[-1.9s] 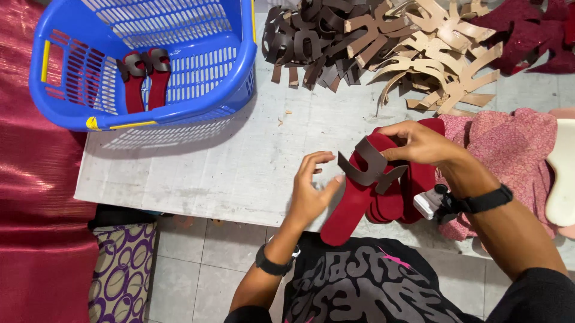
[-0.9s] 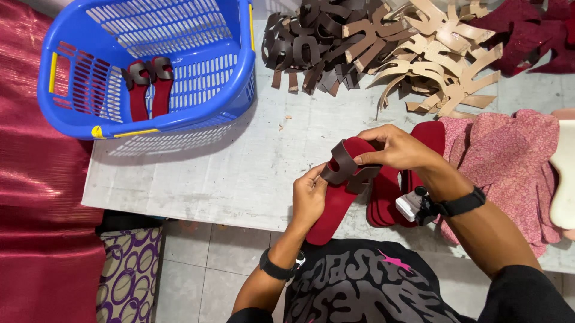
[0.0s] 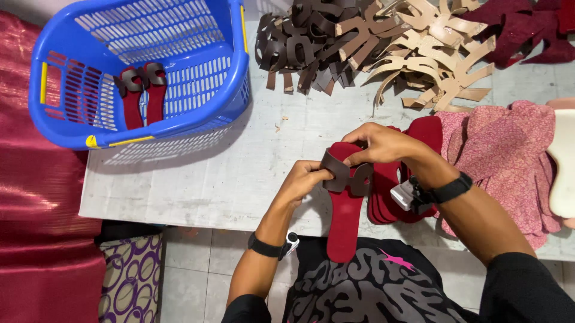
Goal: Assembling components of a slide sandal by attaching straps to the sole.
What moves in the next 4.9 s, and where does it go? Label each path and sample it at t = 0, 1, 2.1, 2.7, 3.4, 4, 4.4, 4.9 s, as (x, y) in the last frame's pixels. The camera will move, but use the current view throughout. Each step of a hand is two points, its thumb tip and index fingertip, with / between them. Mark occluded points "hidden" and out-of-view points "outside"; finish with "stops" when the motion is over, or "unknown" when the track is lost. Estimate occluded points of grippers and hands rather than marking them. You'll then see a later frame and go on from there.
red slide sandal with dark brown strap: (346, 199) (298, 204) (248, 186) stops
left hand: (330, 175)/(335, 173) (284, 185)/(290, 178) (239, 166)/(247, 162) (236, 159)/(244, 156) (236, 163)/(246, 159) (239, 159)/(250, 157) (237, 156)/(249, 155) (236, 164)/(246, 160)
right hand: (347, 165)/(340, 158) (286, 171)/(283, 168) (236, 151)/(237, 150) (232, 143)/(232, 143) (233, 145)/(233, 144) (234, 143)/(235, 142) (235, 142)/(237, 142) (232, 146)/(234, 145)

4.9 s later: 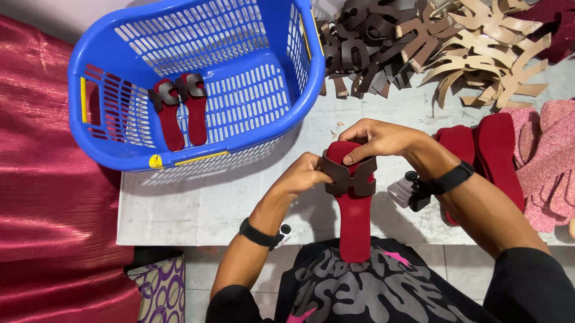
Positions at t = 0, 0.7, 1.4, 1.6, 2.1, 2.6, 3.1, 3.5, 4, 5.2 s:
red slide sandal with dark brown strap: (353, 200) (361, 202) (369, 177) (372, 174) (331, 158) (185, 49) (188, 59) (218, 80) (218, 86) (213, 90)
left hand: (329, 181)/(339, 176) (338, 182)/(343, 179) (338, 166)/(341, 169) (336, 161)/(340, 163) (294, 139)/(303, 140) (162, 116)/(179, 105) (122, 119)/(131, 113) (120, 121)/(129, 117) (125, 125)/(133, 121) (150, 108)/(149, 106)
right hand: (346, 163)/(343, 162) (354, 164)/(349, 164) (397, 154)/(388, 162) (395, 173)/(390, 171) (345, 151)/(349, 158) (207, 44)/(214, 50) (194, 51)/(198, 53) (222, 68)/(221, 74) (225, 79)/(226, 82) (218, 78)/(219, 54)

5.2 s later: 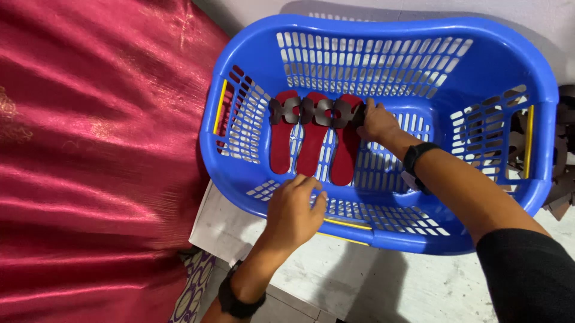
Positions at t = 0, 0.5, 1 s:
left hand: (324, 194)/(320, 187) (352, 191)/(345, 183) (352, 189)/(343, 181)
right hand: (360, 130)/(373, 104) (353, 129)/(358, 101) (349, 130)/(356, 104)

